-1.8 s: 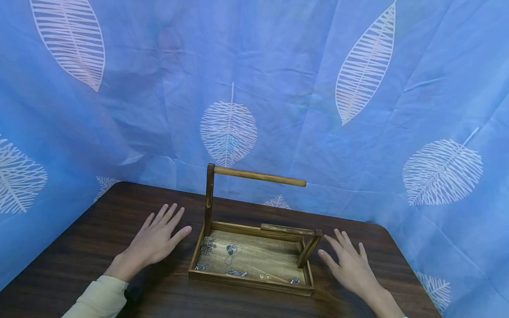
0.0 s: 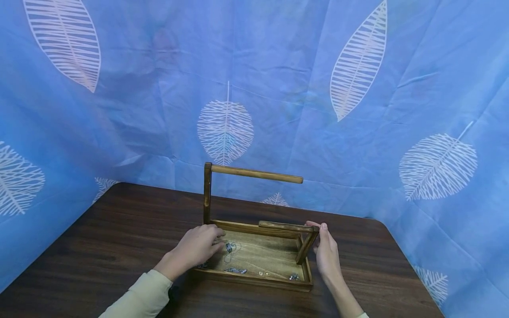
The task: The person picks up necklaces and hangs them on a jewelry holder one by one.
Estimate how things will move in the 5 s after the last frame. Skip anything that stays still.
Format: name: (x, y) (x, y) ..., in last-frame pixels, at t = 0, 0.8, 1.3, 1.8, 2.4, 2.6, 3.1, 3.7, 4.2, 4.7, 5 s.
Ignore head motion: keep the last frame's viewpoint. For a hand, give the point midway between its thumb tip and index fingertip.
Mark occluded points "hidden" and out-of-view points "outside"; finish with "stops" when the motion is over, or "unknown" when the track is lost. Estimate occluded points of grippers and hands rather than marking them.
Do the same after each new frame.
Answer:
thin chain necklace with blue pendant: (229, 250) (234, 247) hidden hidden hidden hidden hidden hidden (235, 227) (243, 220) (247, 220)
left hand: (231, 243) (243, 253) (240, 254) (243, 251) (246, 243) (247, 238) (251, 233) (251, 223) (249, 212) (254, 203) (258, 201)
right hand: (321, 223) (315, 232) (317, 235) stops

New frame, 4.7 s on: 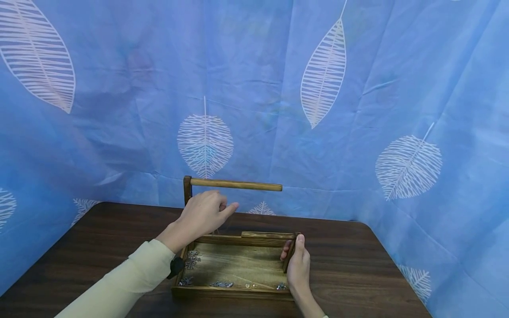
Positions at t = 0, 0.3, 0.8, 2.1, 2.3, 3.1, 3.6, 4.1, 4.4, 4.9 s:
thin chain necklace with blue pendant: (223, 230) (226, 229) (231, 228) (231, 221) (234, 222) (252, 217) (260, 218) (265, 217) (273, 218) (279, 216)
left hand: (233, 212) (238, 210) (244, 206) (249, 186) (251, 184) (273, 182) (285, 180) (294, 181) (300, 181) (303, 177)

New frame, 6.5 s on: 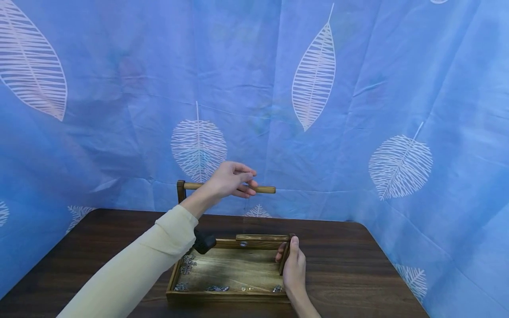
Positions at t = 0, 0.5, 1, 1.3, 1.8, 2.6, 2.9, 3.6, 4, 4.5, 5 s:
thin chain necklace with blue pendant: (244, 216) (233, 215) (217, 215) (205, 216) (200, 218) (196, 221) stops
left hand: (261, 175) (248, 175) (230, 176) (219, 177) (209, 181) (204, 194) (204, 201) (199, 215) (201, 245) (196, 268) (194, 268)

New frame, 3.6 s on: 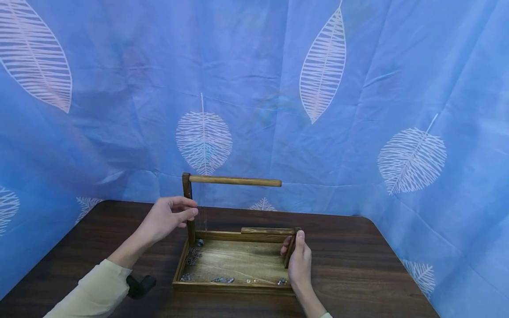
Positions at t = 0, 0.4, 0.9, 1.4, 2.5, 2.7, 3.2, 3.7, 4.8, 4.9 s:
silver link chain necklace: (192, 256) (192, 256) (192, 256) (194, 257) (194, 259) (195, 256) (199, 249) (201, 243) (203, 230) (203, 227)
left hand: (204, 209) (207, 239) (201, 260) (199, 261) (203, 251) (204, 245) (207, 232) (205, 220) (213, 191) (213, 187)

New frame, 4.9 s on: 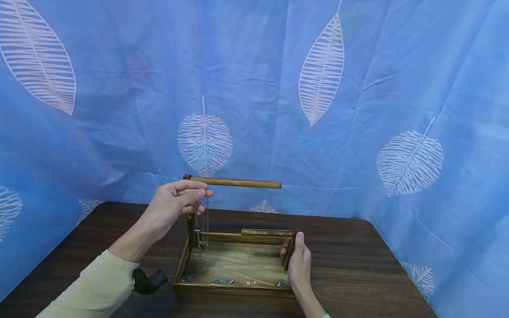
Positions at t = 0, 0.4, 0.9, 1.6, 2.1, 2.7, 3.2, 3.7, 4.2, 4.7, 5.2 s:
silver link chain necklace: (204, 227) (202, 220) (202, 219) (215, 218) (227, 216) (250, 213) (262, 214) (275, 215) stops
left hand: (213, 188) (212, 180) (213, 181) (224, 178) (237, 178) (265, 179) (279, 181) (291, 182) (294, 179) (293, 177) (288, 177)

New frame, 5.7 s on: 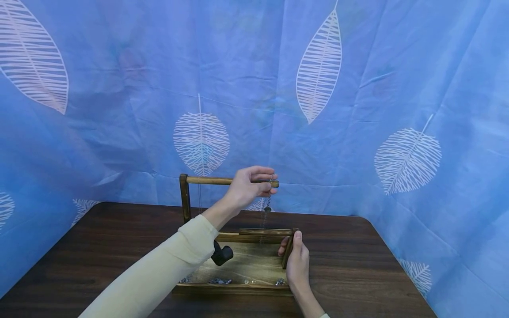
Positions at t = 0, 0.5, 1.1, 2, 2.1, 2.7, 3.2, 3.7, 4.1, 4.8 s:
silver link chain necklace: (266, 212) (259, 212) (240, 211) (221, 209) (219, 209) (207, 210) (208, 213) stops
left hand: (280, 177) (270, 178) (251, 177) (229, 173) (226, 173) (216, 172) (217, 180) (218, 192) (212, 195) (208, 253)

